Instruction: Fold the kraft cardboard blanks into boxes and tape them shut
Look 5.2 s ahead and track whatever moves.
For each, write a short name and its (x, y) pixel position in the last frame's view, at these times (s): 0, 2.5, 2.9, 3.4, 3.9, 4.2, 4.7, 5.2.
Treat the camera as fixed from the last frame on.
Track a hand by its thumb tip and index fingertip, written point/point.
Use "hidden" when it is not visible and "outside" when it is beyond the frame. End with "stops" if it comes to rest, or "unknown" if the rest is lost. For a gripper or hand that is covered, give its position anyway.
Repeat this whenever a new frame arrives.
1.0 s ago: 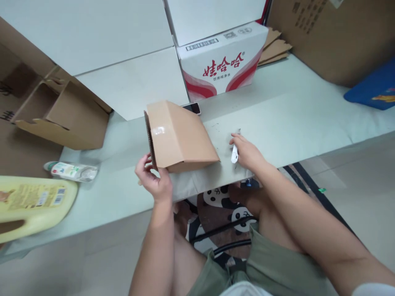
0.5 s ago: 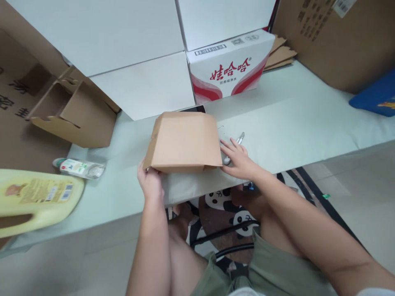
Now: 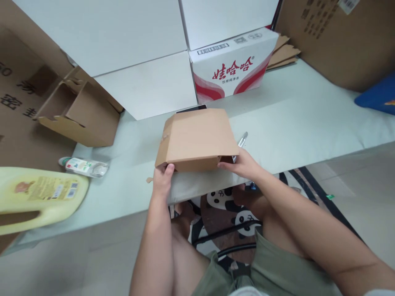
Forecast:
small kraft cardboard box: (196, 140) (233, 212) (208, 140) (210, 146) (367, 85) (350, 6) (284, 68) (284, 68)
white utility knife: (241, 142) (241, 142) (241, 142) (241, 142) (241, 142) (241, 142) (241, 142) (182, 151)
right hand: (217, 164)/(218, 154) (255, 135)/(251, 134) (241, 138)/(235, 140) (240, 144)/(237, 143) (379, 111)/(379, 119) (321, 68)/(334, 61) (234, 150)/(231, 145) (192, 154)/(197, 146)

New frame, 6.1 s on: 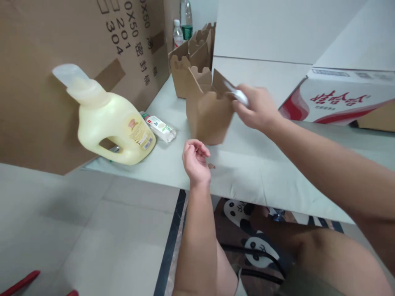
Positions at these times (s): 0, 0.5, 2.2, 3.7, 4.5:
small kraft cardboard box: (210, 107) (283, 159) (262, 162) (310, 174) (361, 191)
white utility knife: (236, 93) (363, 187) (350, 177) outside hidden
left hand: (193, 142)/(200, 146) (275, 141)/(258, 129) (269, 158)/(254, 152) (337, 176)/(324, 162) (386, 196)/(383, 177)
right hand: (236, 106)/(236, 106) (350, 178)/(335, 162) (347, 174)/(329, 171) outside unknown

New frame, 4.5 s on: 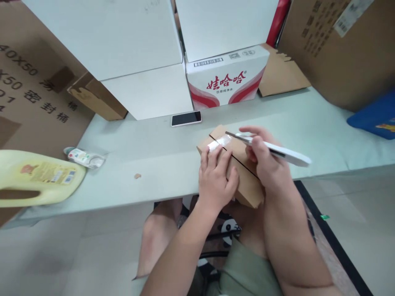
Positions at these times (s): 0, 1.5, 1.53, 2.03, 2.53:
small kraft cardboard box: (238, 164) (230, 165) (231, 165) (212, 155) (195, 157)
white utility knife: hidden (249, 151) (252, 151) (268, 141) (240, 143)
left hand: (232, 167)/(232, 151) (227, 168)/(228, 155) (227, 167)/(228, 155) (182, 159)/(188, 152) (171, 174)/(162, 167)

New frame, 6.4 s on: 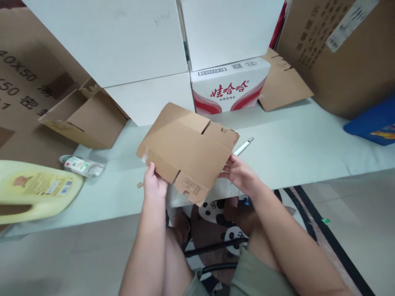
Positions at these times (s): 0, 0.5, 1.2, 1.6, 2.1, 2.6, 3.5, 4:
small kraft cardboard box: (188, 152) (306, 142) (269, 83) stops
small kraft cardboard box: (86, 119) (86, 119) (86, 119) (86, 119) (86, 119) (97, 125) (192, 168) (195, 177)
left hand: (154, 159)/(155, 157) (157, 160)/(160, 162) (158, 157)/(163, 158) (132, 167)/(141, 168) (90, 181)/(95, 180) (78, 190)/(88, 187) (146, 171)/(157, 164) (164, 167)/(155, 161)
right hand: (228, 171)/(221, 157) (312, 171)/(315, 176) (283, 130)/(285, 128) (235, 135)/(234, 133) (108, 148)/(96, 136) (95, 135)/(98, 129) (218, 164)/(220, 154) (226, 176)/(215, 177)

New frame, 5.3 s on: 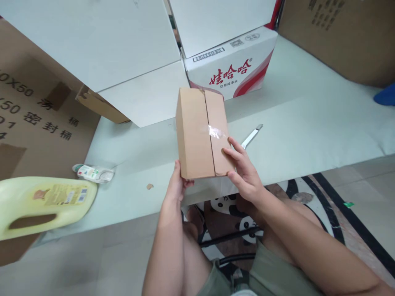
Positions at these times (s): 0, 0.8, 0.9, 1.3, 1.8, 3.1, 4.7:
small kraft cardboard box: (202, 134) (208, 146) (201, 153) (194, 162) (195, 160) (198, 159) (200, 147)
white utility knife: (251, 137) (251, 137) (251, 137) (251, 137) (241, 138) (213, 180) (240, 149)
left hand: (179, 158)/(191, 168) (193, 165)/(189, 161) (180, 166)/(175, 153) (175, 167)/(174, 156) (177, 165)/(176, 155) (181, 162)/(181, 154) unknown
right hand: (227, 172)/(222, 149) (233, 157)/(232, 155) (226, 166)/(225, 163) (232, 149)/(230, 148) (241, 147)/(246, 149) (216, 188)/(202, 187) (219, 170)/(218, 150)

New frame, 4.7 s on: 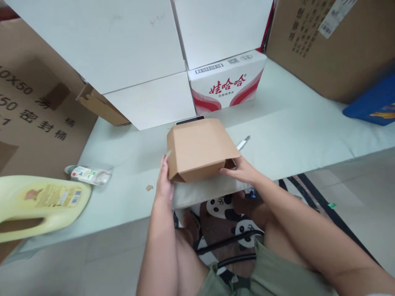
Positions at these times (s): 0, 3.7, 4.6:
small kraft cardboard box: (201, 149) (361, 101) (269, 71)
white utility knife: (243, 144) (243, 144) (226, 156)
right hand: (219, 169)/(218, 151) (333, 141)/(337, 149) (240, 153)/(230, 152)

